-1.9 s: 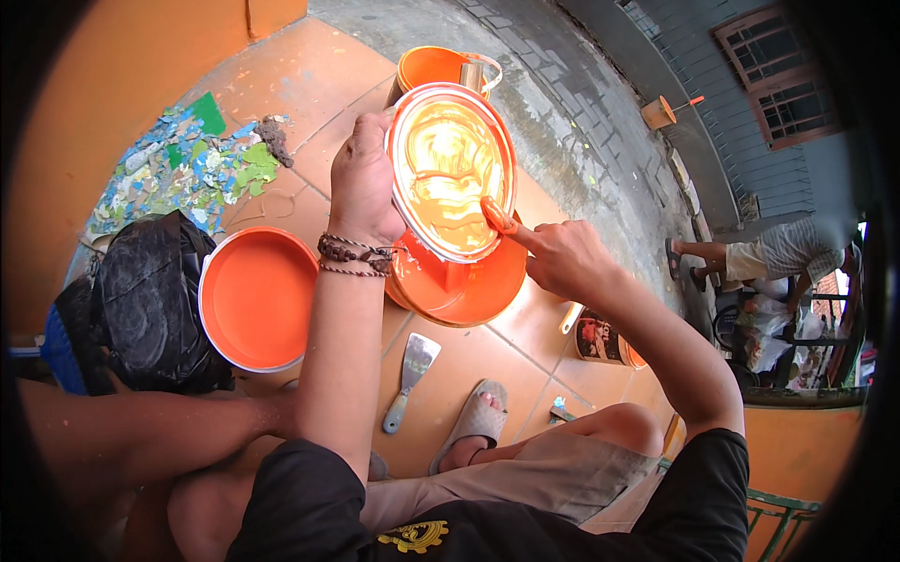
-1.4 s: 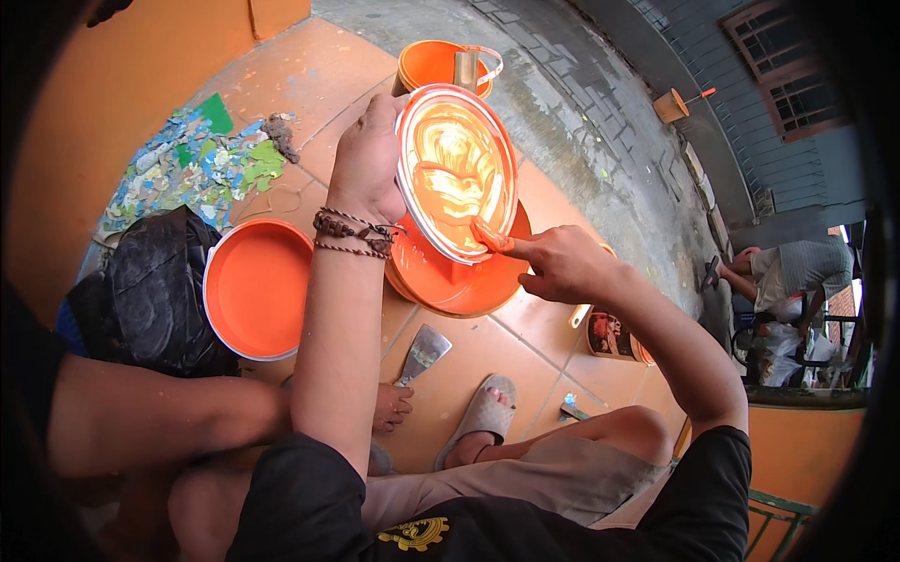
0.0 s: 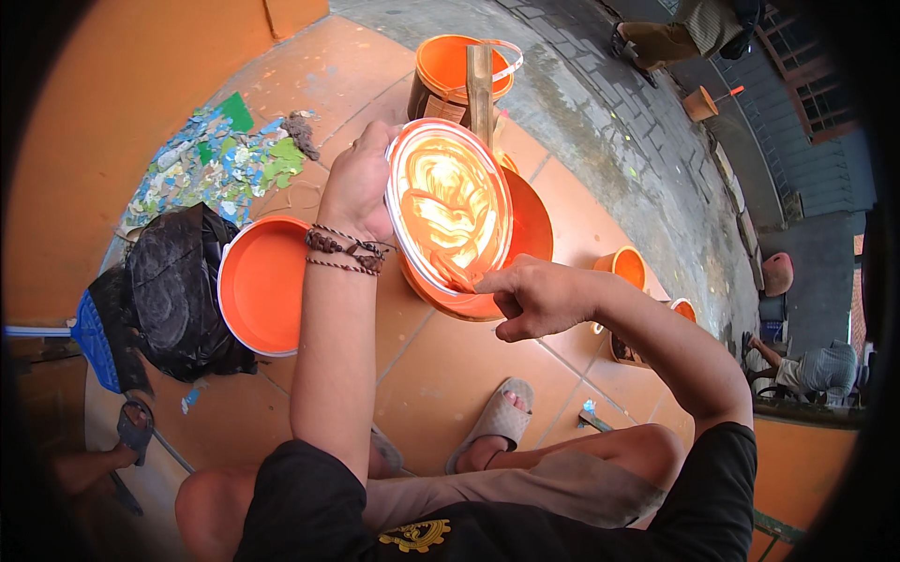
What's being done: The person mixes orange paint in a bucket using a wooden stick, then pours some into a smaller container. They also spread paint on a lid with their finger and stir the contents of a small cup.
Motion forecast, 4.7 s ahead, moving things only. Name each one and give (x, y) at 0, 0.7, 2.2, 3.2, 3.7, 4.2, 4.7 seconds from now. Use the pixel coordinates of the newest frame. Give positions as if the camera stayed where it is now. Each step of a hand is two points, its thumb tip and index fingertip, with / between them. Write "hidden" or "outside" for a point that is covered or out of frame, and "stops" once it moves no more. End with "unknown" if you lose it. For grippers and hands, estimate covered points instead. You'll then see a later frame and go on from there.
white paint bucket lid: (449, 205) (413, 153) (357, 90) (333, 93) (363, 103) (381, 108) (380, 112)
left hand: (398, 125)/(439, 132) (345, 133)/(371, 130) (270, 91)/(295, 77) (248, 98)/(274, 80) (261, 114)/(289, 82) (290, 105)/(325, 83) (285, 109)/(316, 98)
right hand: (511, 330)/(468, 294) (467, 344)/(419, 283) (493, 231)/(501, 228) (502, 275)/(482, 265) (530, 211)/(514, 169) (521, 114)/(472, 77) (522, 152)/(487, 111)

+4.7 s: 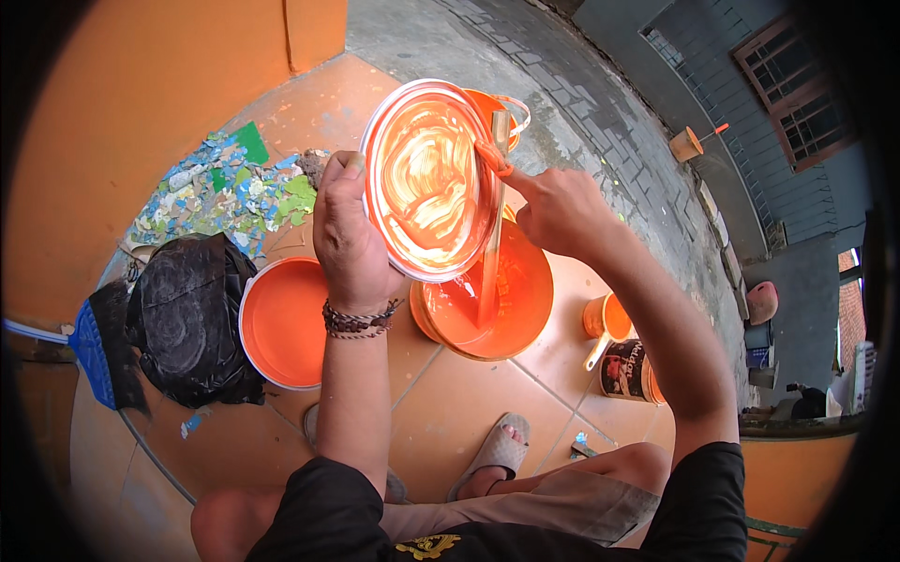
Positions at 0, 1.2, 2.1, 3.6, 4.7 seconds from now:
white paint bucket lid: (432, 180) (460, 187) (399, 163) (443, 190) (456, 206)
left hand: (347, 165)/(374, 158) (417, 179)/(431, 193) (338, 170)/(365, 169) (374, 173)/(399, 157) (397, 180)/(417, 176)
right hand: (535, 212)/(505, 174) (507, 278)/(476, 268) (512, 271)/(484, 244) (508, 272)/(495, 230) (496, 314)/(440, 239)

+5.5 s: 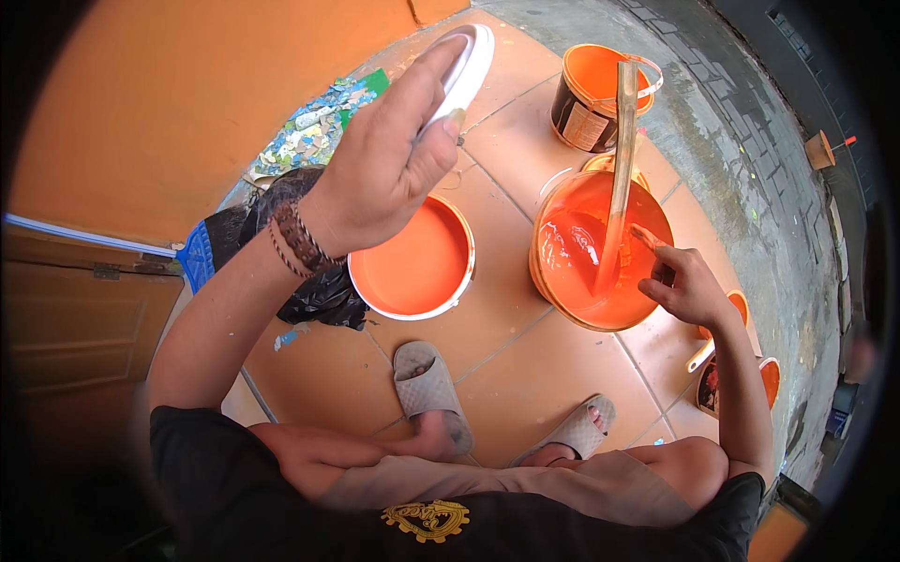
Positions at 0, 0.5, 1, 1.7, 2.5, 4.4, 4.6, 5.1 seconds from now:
white paint bucket lid: (461, 77) (406, 252) (415, 255) (407, 260) (411, 256) (405, 254) stops
wooden stirring stick: (622, 176) (622, 176) (622, 176) (622, 176) (622, 176) (563, 190) stops
left hand: (442, 124)/(445, 96) (428, 312)/(423, 311) (420, 254)/(410, 206) (441, 289)/(430, 217) (445, 247)/(434, 216) (569, 88)/(565, 119) (570, 90)/(565, 121) (571, 87)/(574, 112)
right hand: (650, 285)/(655, 273) (655, 303)/(663, 291) (653, 304)/(662, 291) (644, 282)/(650, 272) (629, 280)/(615, 262) (605, 286)/(598, 244) (605, 286)/(598, 243) (601, 284)/(598, 264)

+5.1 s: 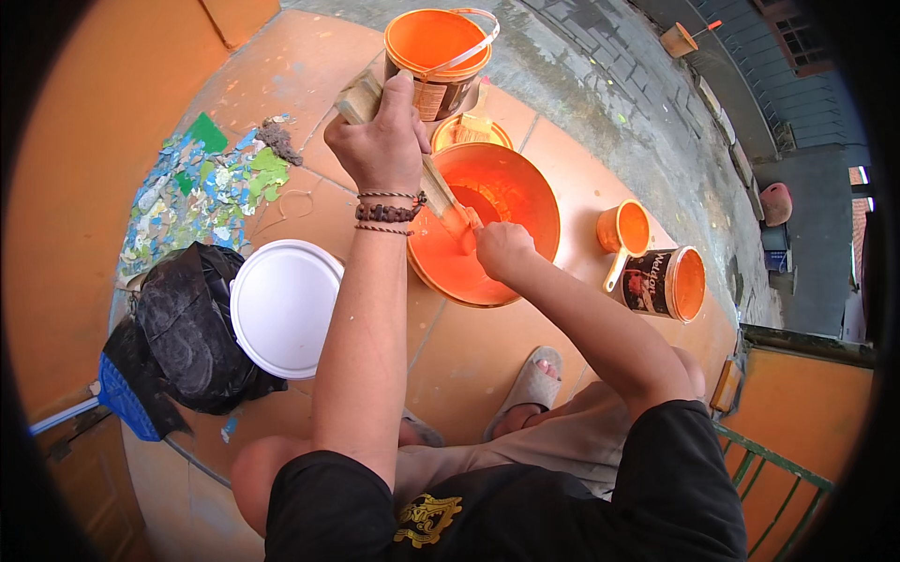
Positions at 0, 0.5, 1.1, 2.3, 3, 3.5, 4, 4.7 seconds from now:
wooden stirring stick: (430, 183) (430, 184) (413, 183) (415, 190) (408, 195) (411, 195) (418, 192) (419, 187)
left hand: (403, 76)/(412, 103) (401, 75)/(409, 102) (374, 83)/(387, 117) (371, 85)/(383, 112) (364, 95)/(373, 119) (362, 93)/(376, 118) (394, 82)/(403, 112) (412, 72)/(421, 98)
right hand: (494, 250)/(483, 230) (497, 248)/(495, 243) (494, 182)/(474, 208) (501, 181)/(476, 216) (502, 204)/(479, 212) (506, 209)/(485, 226) (514, 225)/(504, 216) (528, 234)/(522, 230)

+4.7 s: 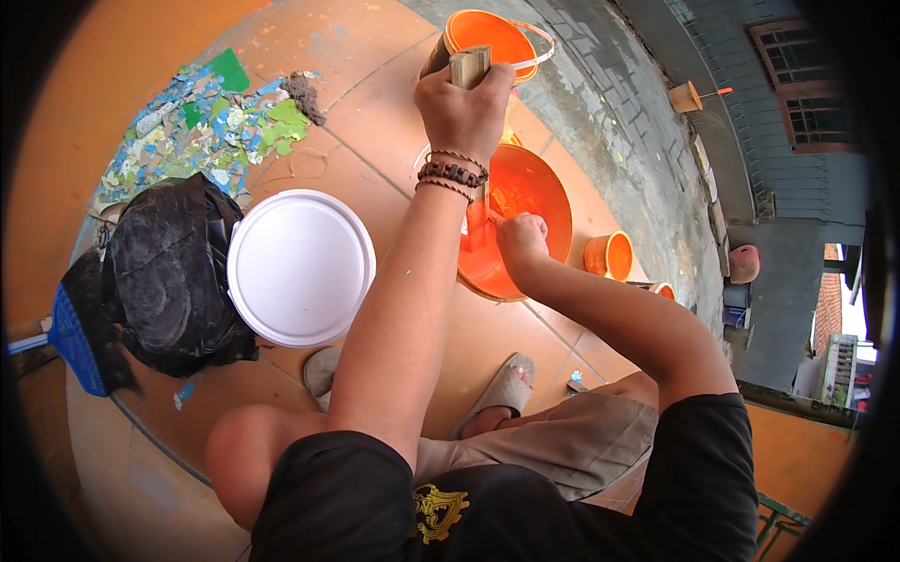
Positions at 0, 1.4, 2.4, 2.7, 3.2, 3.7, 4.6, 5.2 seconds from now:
wooden stirring stick: (478, 169) (507, 142) (462, 173) (462, 174) (492, 159) (483, 149) stops
orange plastic dipper with handle: (609, 256) (609, 256) (609, 256) (609, 256) (609, 256) (609, 256) (614, 256) (671, 315)
left hand: (502, 64)/(502, 89) (537, 72)/(529, 96) (473, 67)/(465, 92) (476, 63)/(470, 89) (513, 18)/(504, 43) outside/(356, 12) (597, 280)/(587, 284) (644, 321)/(646, 315)
right hand: (531, 242)/(525, 238) (550, 237)/(544, 236) (521, 219)/(508, 227) (539, 228)/(508, 231) (567, 298)/(558, 244) (599, 332)/(599, 301) (698, 367)/(692, 348) (693, 383)/(691, 370)

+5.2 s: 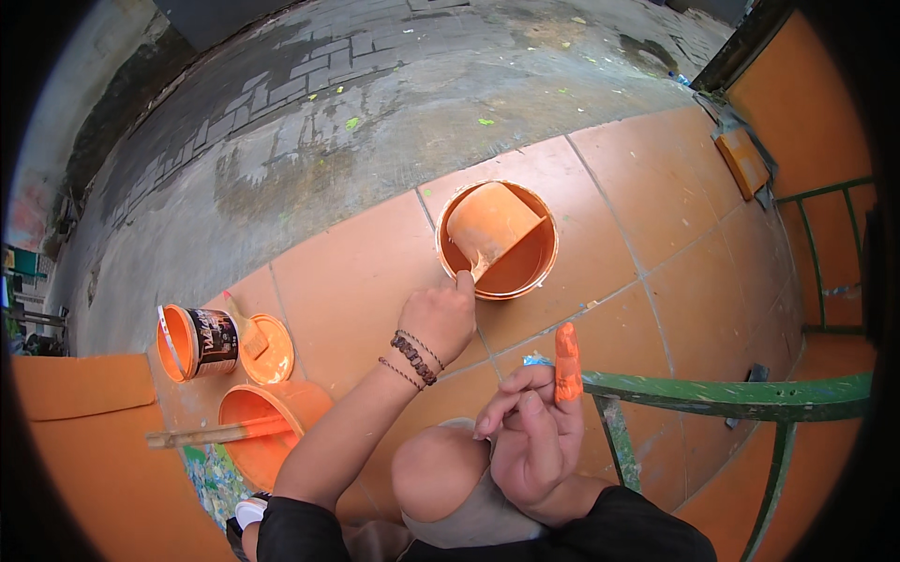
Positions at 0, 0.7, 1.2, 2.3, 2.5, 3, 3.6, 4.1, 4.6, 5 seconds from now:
orange plastic dipper with handle: (495, 225) (475, 243) (337, 324) (319, 374) (322, 378) (329, 372) stops
left hand: (461, 301)/(456, 293) (432, 319)/(437, 314) (350, 396)/(350, 388) (340, 431)/(340, 419) (342, 433)/(342, 421) (347, 430)/(348, 418) (348, 430)/(349, 418) stops
right hand: (535, 397)/(522, 364) (546, 319)/(540, 284) (364, 320)/(383, 314) (370, 347)/(382, 339) (369, 350)/(381, 343) (374, 348)/(386, 342) (369, 351)/(373, 344) (373, 353)/(384, 345) (383, 351)/(389, 342) (383, 341)/(388, 334)

